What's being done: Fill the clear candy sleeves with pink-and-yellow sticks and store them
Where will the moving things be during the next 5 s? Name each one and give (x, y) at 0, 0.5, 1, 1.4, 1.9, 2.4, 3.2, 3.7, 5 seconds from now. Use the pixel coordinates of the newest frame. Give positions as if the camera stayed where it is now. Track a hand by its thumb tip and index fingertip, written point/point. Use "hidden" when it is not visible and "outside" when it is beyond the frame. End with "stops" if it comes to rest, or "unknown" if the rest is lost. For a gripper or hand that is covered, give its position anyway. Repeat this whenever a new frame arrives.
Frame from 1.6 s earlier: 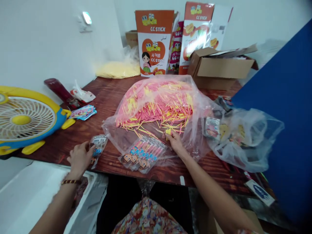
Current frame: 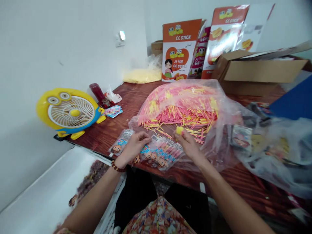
clear printed candy sleeve: (144, 147) (159, 157) (164, 156) (164, 155) (167, 150) (166, 142) (164, 139) (164, 141) (158, 153)
bunch of yellow candy sticks: (179, 131) (174, 138) (190, 132) (183, 134) (170, 143) (169, 135) (166, 133) (165, 135) (161, 146)
stack of filled candy sleeves: (162, 153) (162, 153) (162, 153) (162, 153) (162, 153) (162, 153) (162, 153) (162, 153) (168, 156)
left hand: (151, 139)/(149, 142) (167, 148)/(163, 152) (166, 149)/(166, 153) (166, 145)/(167, 148) (169, 138)/(169, 138) (164, 134)/(167, 134) (164, 129)/(166, 128) (168, 136)/(166, 138) (161, 150)/(156, 147)
right hand: (175, 133)/(175, 134) (172, 142)/(177, 145) (188, 128)/(185, 128) (179, 133)/(175, 132) (173, 131)/(168, 121) (176, 132)/(176, 134) (174, 124)/(176, 126) (171, 131)/(174, 131) (182, 150)/(184, 156)

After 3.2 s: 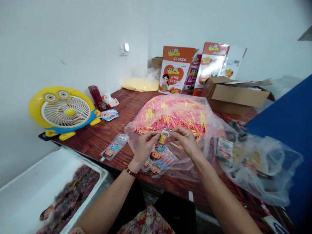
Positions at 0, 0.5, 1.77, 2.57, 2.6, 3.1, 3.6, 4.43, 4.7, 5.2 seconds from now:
clear printed candy sleeve: (159, 145) (159, 147) (151, 160) (158, 164) (158, 163) (156, 158) hidden hidden hidden hidden
bunch of yellow candy sticks: (162, 140) (161, 141) (154, 152) (159, 161) (159, 161) (156, 160) hidden hidden hidden hidden
stack of filled candy sleeves: (162, 162) (162, 162) (160, 163) (163, 163) (162, 163) (159, 157) (154, 158) (157, 154) (158, 153) (133, 176)
left hand: (161, 136)/(162, 135) (163, 143)/(161, 145) (155, 156)/(149, 153) (160, 167)/(159, 155) (160, 167)/(158, 155) (161, 164)/(160, 152) (145, 150)/(148, 145) (137, 146)/(143, 146) (137, 151)/(144, 153) (138, 162)/(139, 160)
right hand: (170, 132)/(171, 134) (167, 138)/(168, 139) (174, 158)/(175, 163) (163, 164)/(166, 159) (162, 165)/(165, 159) (159, 167)/(159, 154) (161, 172)/(158, 155) unknown

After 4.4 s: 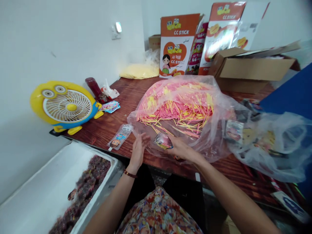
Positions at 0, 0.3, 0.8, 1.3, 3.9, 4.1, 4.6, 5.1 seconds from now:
stack of filled candy sleeves: (162, 141) (162, 140) (140, 163) (82, 167) hidden outside outside outside
left hand: (140, 135)/(147, 134) (140, 139)/(148, 141) (142, 150)/(143, 148) (68, 176)/(74, 164) unknown

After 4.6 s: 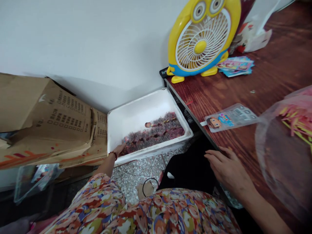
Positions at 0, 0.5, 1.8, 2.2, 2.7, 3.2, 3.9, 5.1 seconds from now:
clear printed candy sleeve: (230, 118) (230, 118) (230, 118) (228, 119) (272, 131) outside (298, 207) (303, 213)
right hand: (212, 159)/(202, 158) (212, 159)/(203, 158) outside outside outside outside outside outside

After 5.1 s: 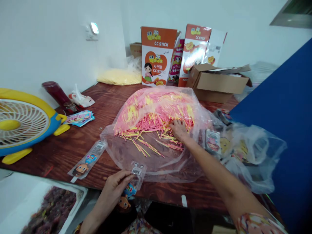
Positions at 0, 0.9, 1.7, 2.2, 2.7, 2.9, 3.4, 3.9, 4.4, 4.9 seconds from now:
clear printed candy sleeve: (131, 187) (132, 190) (135, 188) (138, 187) (142, 180) (145, 177) (143, 171) (143, 163) (143, 160) (142, 159)
bunch of pink and yellow candy sticks: hidden (164, 137) (165, 142) (166, 146) (168, 147) (165, 147) (153, 151) (145, 158) (143, 153) (143, 152)
left hand: (133, 176)/(134, 182) (133, 179)/(134, 184) (136, 179)/(138, 183) (138, 178)/(139, 181) (142, 173)/(144, 174) (145, 170)/(146, 172) (144, 165)/(146, 164) (143, 153)/(146, 151) (137, 146)/(140, 144) (147, 157)/(144, 156)
right hand: (173, 128)/(170, 127) (160, 134)/(162, 137) (164, 139)/(163, 138) (163, 146)/(161, 146) (166, 144)/(164, 142) (166, 143)/(163, 141) (149, 152)/(145, 151) (152, 152)/(145, 141) (151, 142)/(153, 145) (147, 147)/(148, 146)

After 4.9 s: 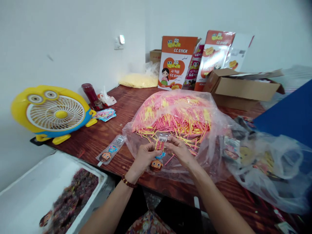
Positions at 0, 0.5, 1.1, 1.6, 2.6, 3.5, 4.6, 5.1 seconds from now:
clear printed candy sleeve: (159, 153) (154, 154) (150, 158) (153, 161) (155, 162) (139, 159) (137, 162) (137, 162)
bunch of pink and yellow candy sticks: (160, 147) (154, 146) (151, 152) (154, 156) (156, 157) (141, 156) stops
single pink candy stick: (169, 160) (169, 160) (170, 146) (165, 139) (160, 154) hidden hidden hidden
left hand: (165, 152)/(160, 151) (157, 149)/(155, 152) (155, 159)/(153, 156) (158, 164)/(156, 160) (160, 164)/(158, 160) (136, 158)/(135, 148) (114, 149)/(113, 144) (115, 149)/(113, 145)
right hand: (164, 143)/(165, 142) (170, 148)/(167, 150) (170, 143)/(167, 137) (168, 134)/(169, 128) (165, 144)/(164, 146) (153, 146)/(152, 146) (187, 141)/(185, 141) (187, 150)/(185, 147)

